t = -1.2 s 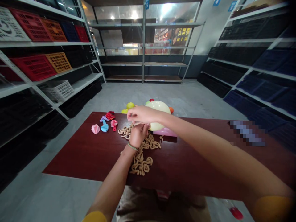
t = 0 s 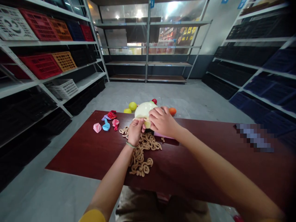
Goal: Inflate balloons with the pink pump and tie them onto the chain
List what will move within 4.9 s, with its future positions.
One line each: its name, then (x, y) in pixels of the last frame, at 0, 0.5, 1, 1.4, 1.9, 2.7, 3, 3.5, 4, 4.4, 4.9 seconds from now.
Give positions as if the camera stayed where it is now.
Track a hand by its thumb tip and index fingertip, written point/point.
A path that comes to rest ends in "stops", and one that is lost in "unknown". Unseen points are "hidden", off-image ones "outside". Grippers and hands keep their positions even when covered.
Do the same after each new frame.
pale yellow inflated balloon: (146, 113) (149, 113) (151, 112) (147, 112) (148, 113) (147, 113) (150, 112) (170, 99) (184, 100) stops
tan twist tie: (140, 120) (143, 120) (141, 122) (141, 124) (141, 120) (139, 118) (139, 118) (158, 103) hidden hidden hidden
left hand: (144, 118)/(145, 125) (148, 122)/(147, 123) (145, 123)/(143, 123) (145, 123)/(143, 121) (141, 120)/(140, 123) (141, 119)/(140, 122) (140, 118)/(139, 121) (159, 104)/(158, 102) (158, 115)/(158, 113) (125, 131)/(125, 128) (118, 129)/(116, 128)
right hand: (151, 122)/(151, 121) (150, 120)/(148, 120) (149, 124)/(149, 126) (149, 122)/(147, 122) (151, 123)/(151, 124) (149, 124)/(150, 125) (150, 124)/(150, 126) (176, 127)/(174, 129) (171, 135)/(169, 133) (159, 143)/(156, 140) (151, 148)/(147, 147)

